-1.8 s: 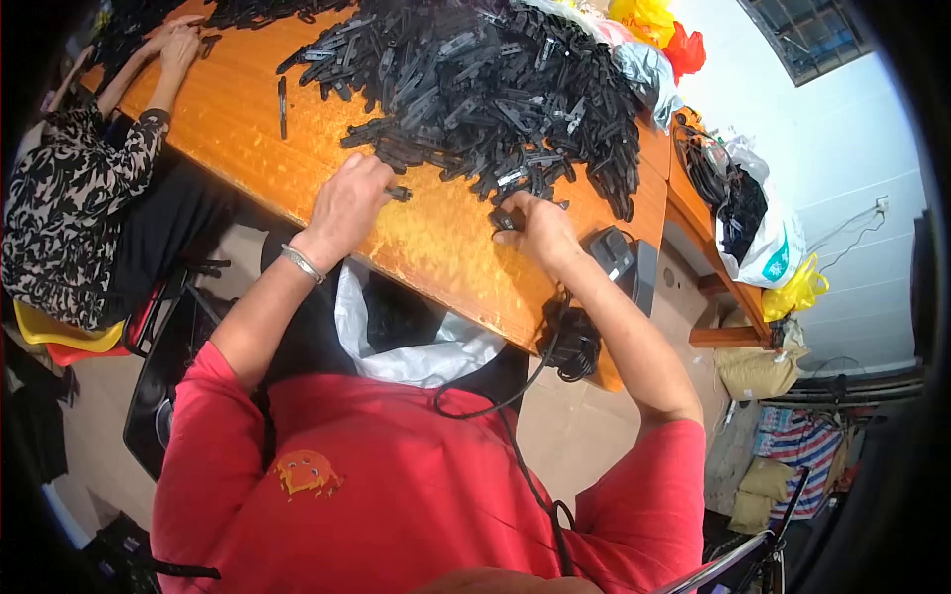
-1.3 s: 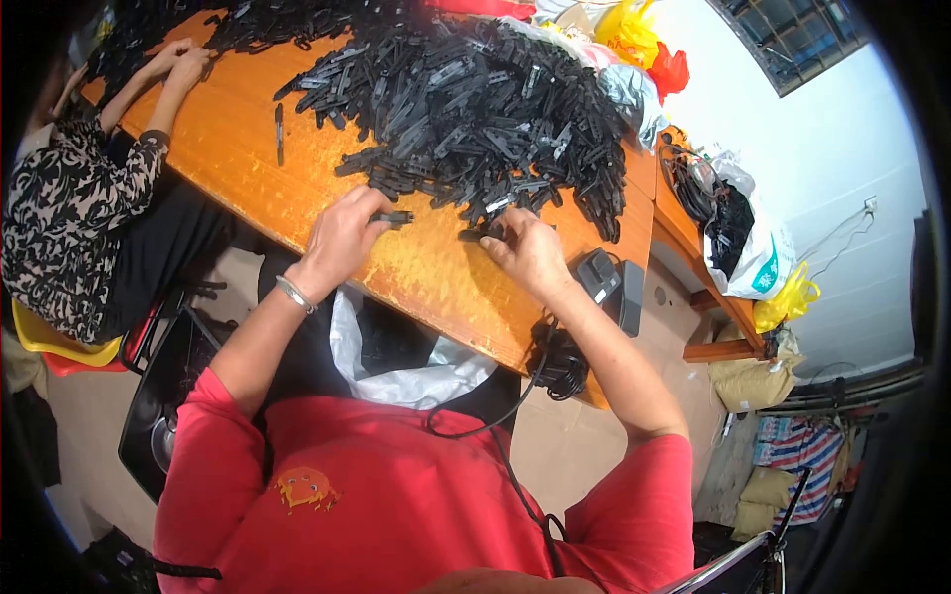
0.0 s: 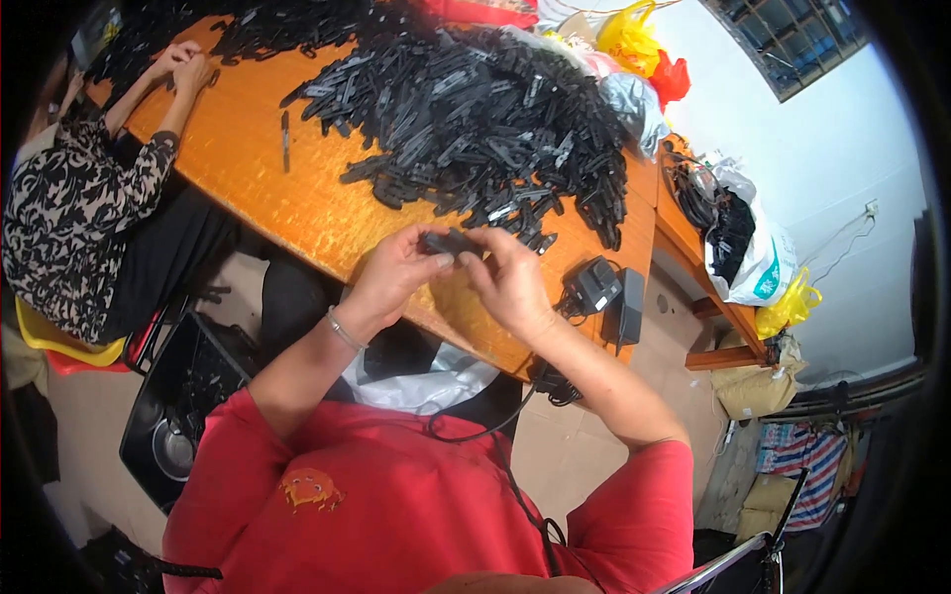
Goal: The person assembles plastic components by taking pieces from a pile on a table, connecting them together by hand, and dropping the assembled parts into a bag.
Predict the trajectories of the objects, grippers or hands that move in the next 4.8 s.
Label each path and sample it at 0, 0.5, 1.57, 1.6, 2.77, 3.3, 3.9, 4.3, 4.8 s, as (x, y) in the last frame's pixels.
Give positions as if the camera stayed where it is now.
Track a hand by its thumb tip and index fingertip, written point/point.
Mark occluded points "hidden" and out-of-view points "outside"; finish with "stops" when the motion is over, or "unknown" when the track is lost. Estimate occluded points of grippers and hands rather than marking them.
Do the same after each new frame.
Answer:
black plastic clip piece: (465, 244) (463, 239) (452, 260) (450, 261) hidden hidden hidden hidden hidden
black plastic clip piece: hidden hidden hidden hidden (472, 246) (465, 271) (443, 212) (446, 213) (439, 226)
black plastic clip piece: hidden hidden hidden hidden hidden hidden (411, 197) (432, 228) (419, 220)
left hand: (446, 256)/(448, 234) (443, 244)/(444, 224) (447, 268)/(451, 240) (447, 269)/(450, 242) (399, 224)/(404, 213) (386, 200)/(395, 185) (410, 219)/(405, 189) (431, 239)/(435, 207) (424, 233)/(427, 209)
right hand: (464, 259)/(471, 241) (462, 251)/(464, 228) (444, 278)/(463, 259) (442, 280)/(462, 261) (468, 259)/(470, 247) (475, 283)/(481, 267) (443, 234)/(454, 222) (444, 235)/(456, 223) (440, 242)/(448, 225)

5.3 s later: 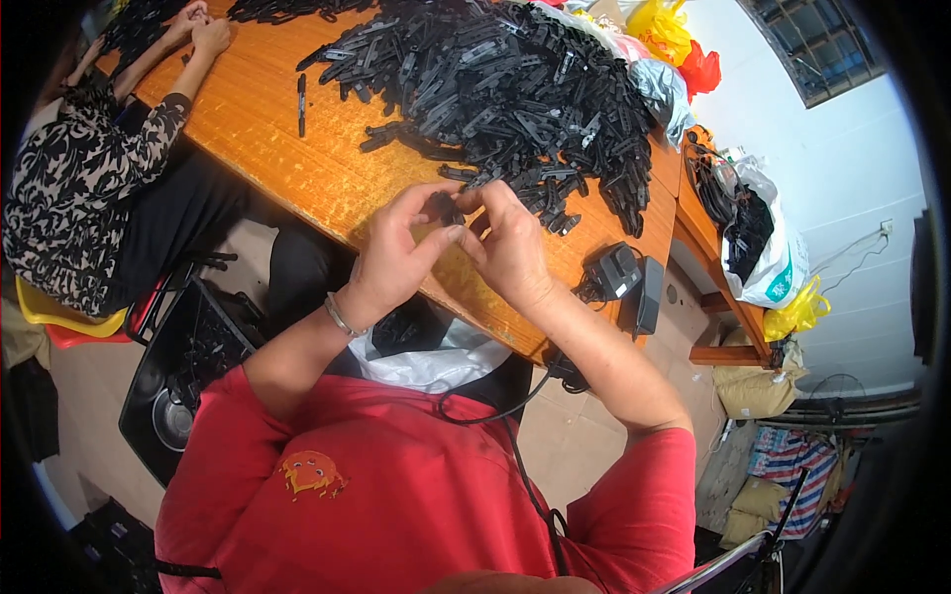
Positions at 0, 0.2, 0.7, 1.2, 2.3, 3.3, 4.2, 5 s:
black plastic clip piece: (450, 211) (444, 220) (409, 244) hidden hidden hidden hidden hidden
black plastic clip piece: (438, 205) (434, 218) (403, 244) hidden hidden hidden hidden hidden
black plastic clip piece: (424, 197) (424, 197) (424, 197) (424, 197) (424, 197) (424, 197) hidden (430, 241)
black plastic clip piece: hidden (437, 191) (437, 191) (416, 198) (464, 231) (469, 200) (460, 208) hidden
black plastic clip piece: hidden hidden hidden hidden (472, 176) (454, 199) (446, 200) hidden
left hand: (453, 228)/(455, 188) (446, 235)/(451, 207) (420, 258)/(427, 245) (399, 190)/(402, 183) (455, 186)/(451, 177) (451, 206)/(455, 179) (453, 222)/(460, 188) (408, 275)/(411, 260)
right hand: (453, 231)/(466, 202) (443, 247)/(457, 214) (430, 276)/(440, 250) (421, 210)/(430, 197) (461, 252)/(486, 239) (464, 214)/(473, 205) (452, 228)/(470, 198) (443, 241)/(448, 228)

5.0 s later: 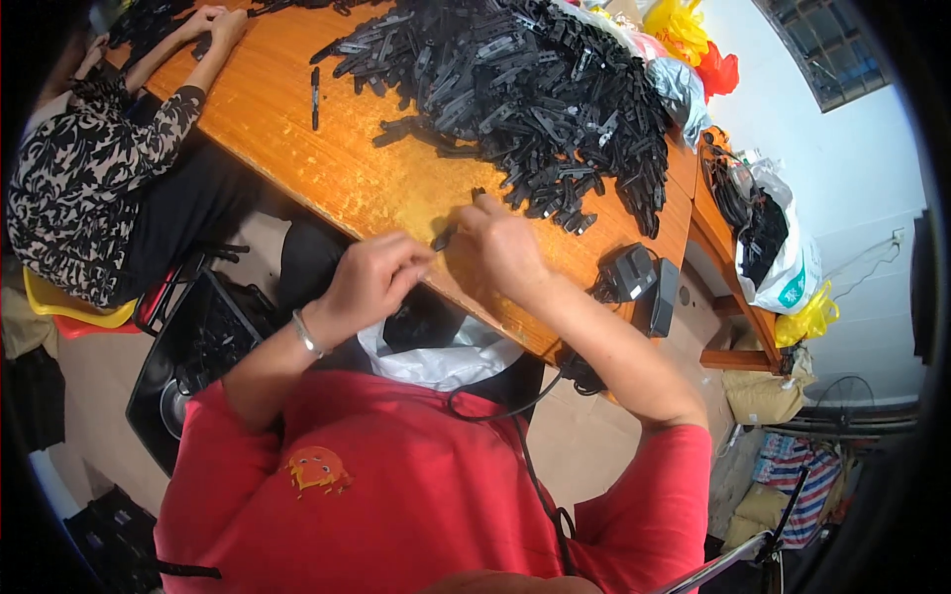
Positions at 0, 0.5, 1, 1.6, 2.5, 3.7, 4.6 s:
black plastic clip piece: (444, 238) (462, 238) (479, 239) (481, 186) (472, 196) hidden hidden
left hand: (421, 272)/(425, 257) (453, 156)/(457, 144) (442, 178)/(438, 165) (466, 201)/(471, 189) (470, 213)/(471, 178) (432, 224)/(433, 207) (439, 166)/(437, 157)
right hand: (457, 238)/(462, 225) (460, 245)/(472, 233) (477, 247)/(491, 241) (479, 202)/(486, 194) (470, 211)/(486, 197) (481, 218)/(495, 212) (486, 223)/(496, 217)

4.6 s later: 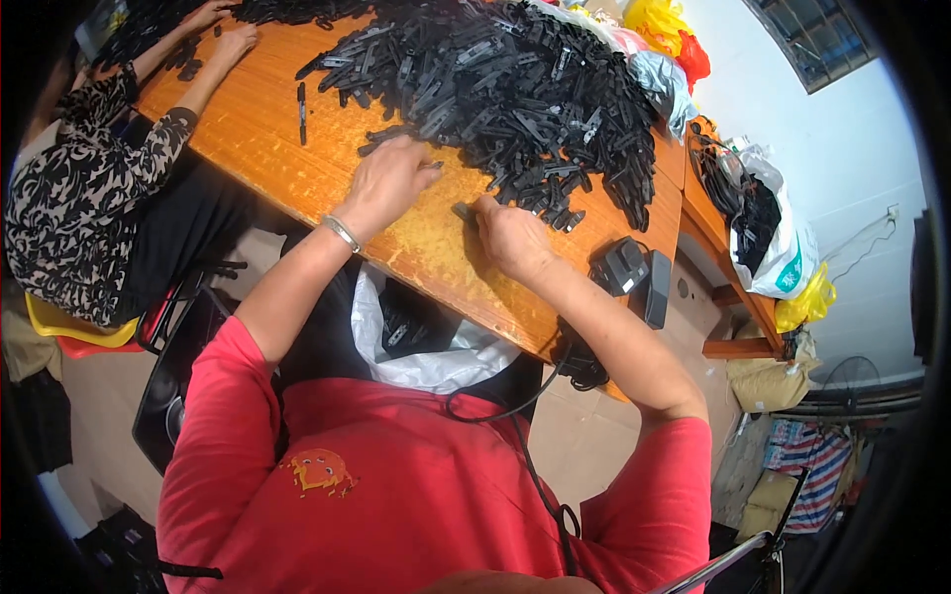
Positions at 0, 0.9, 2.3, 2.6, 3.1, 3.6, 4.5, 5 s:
black plastic clip piece: (465, 214) (469, 192) (459, 205) (459, 205) (464, 200) (459, 198) (431, 237) hidden
black plastic clip piece: (431, 165) (442, 188) (451, 202) (451, 200) (439, 192) (437, 192) (422, 233) hidden
left hand: (427, 173)/(424, 164) (442, 188)/(443, 167) (461, 221)/(459, 173) (460, 221)/(459, 177) (442, 208)/(450, 175) (442, 211)/(445, 179) (438, 251)/(443, 228) (443, 248)/(448, 230)
right hand: (476, 225)/(485, 219) (469, 213)/(478, 205) (454, 227)/(466, 196) (454, 227)/(465, 198) (453, 219)/(462, 206) (456, 218)/(459, 197) (431, 262)/(455, 248) (530, 218)/(530, 199)

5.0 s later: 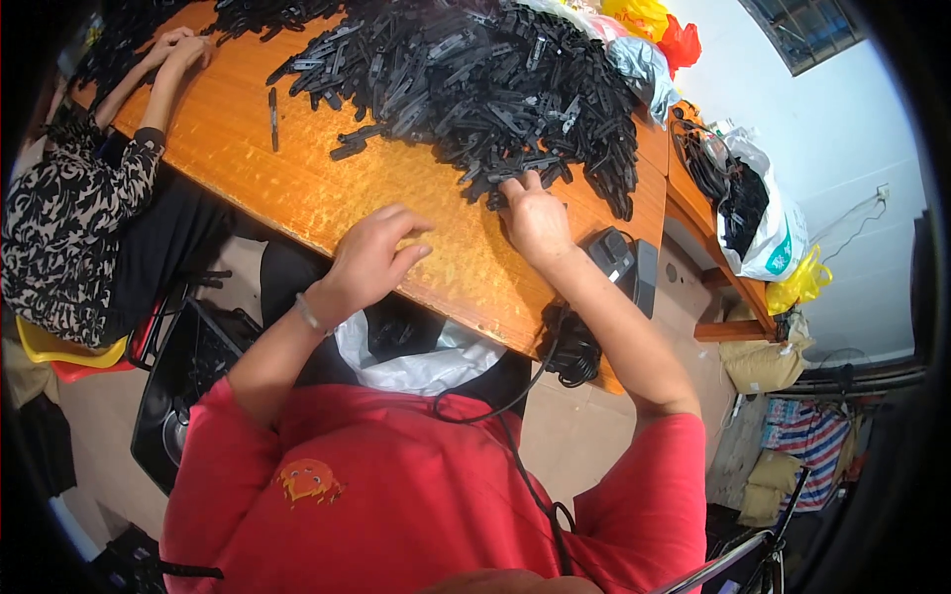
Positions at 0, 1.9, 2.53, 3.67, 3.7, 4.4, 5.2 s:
black plastic clip piece: (501, 198) (444, 186) (437, 198) hidden hidden hidden hidden
black plastic clip piece: hidden hidden hidden (493, 217) (494, 217) (470, 226) (472, 218)
black plastic clip piece: hidden hidden hidden (490, 242) (491, 242) (489, 231) (487, 217)
left hand: (421, 249)/(425, 230) (427, 196)/(430, 172) (431, 209)/(430, 177) (464, 242)/(469, 223) (475, 234)/(480, 214) (454, 234)/(469, 227) (470, 232)/(469, 218)
right hand: (511, 213)/(509, 193) (445, 199)/(456, 192) (441, 213)/(452, 197) (489, 254)/(500, 238) (489, 253)/(499, 237) (504, 226)/(513, 206) (488, 232)/(482, 209)

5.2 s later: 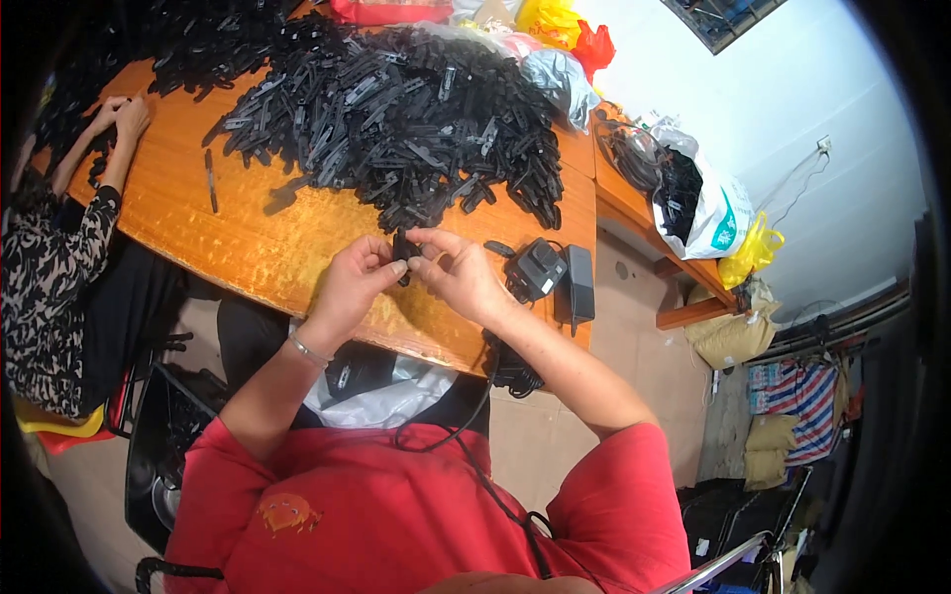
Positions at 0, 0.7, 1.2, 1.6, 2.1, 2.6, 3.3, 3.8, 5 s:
black plastic clip piece: (400, 252) (388, 257) (385, 251) (380, 250) (360, 276) hidden hidden hidden hidden
black plastic clip piece: (413, 249) (411, 262) (411, 249) (398, 256) (371, 279) hidden hidden hidden hidden
black plastic clip piece: hidden (418, 245) (418, 245) (418, 245) (418, 245) (418, 245) (408, 249) (399, 260) (370, 285)
black plastic clip piece: (499, 248) (499, 248) (499, 248) (499, 248) (499, 248) (476, 251) (441, 255) (422, 256) (382, 288)
left hand: (399, 266)/(397, 253) (396, 271)/(397, 247) (395, 262)/(395, 239) (392, 264)/(389, 237) (373, 288)/(373, 270) (382, 300)/(381, 281) (411, 259)/(407, 249) (403, 264)/(407, 248) (393, 293)/(391, 281)
right hand: (415, 263)/(407, 242) (406, 280)/(408, 256) (411, 268)/(419, 255) (405, 271)/(410, 255) (371, 301)/(392, 283) (495, 249)/(497, 242) (446, 269)/(449, 255) (421, 269)/(421, 244) (386, 313)/(402, 294)

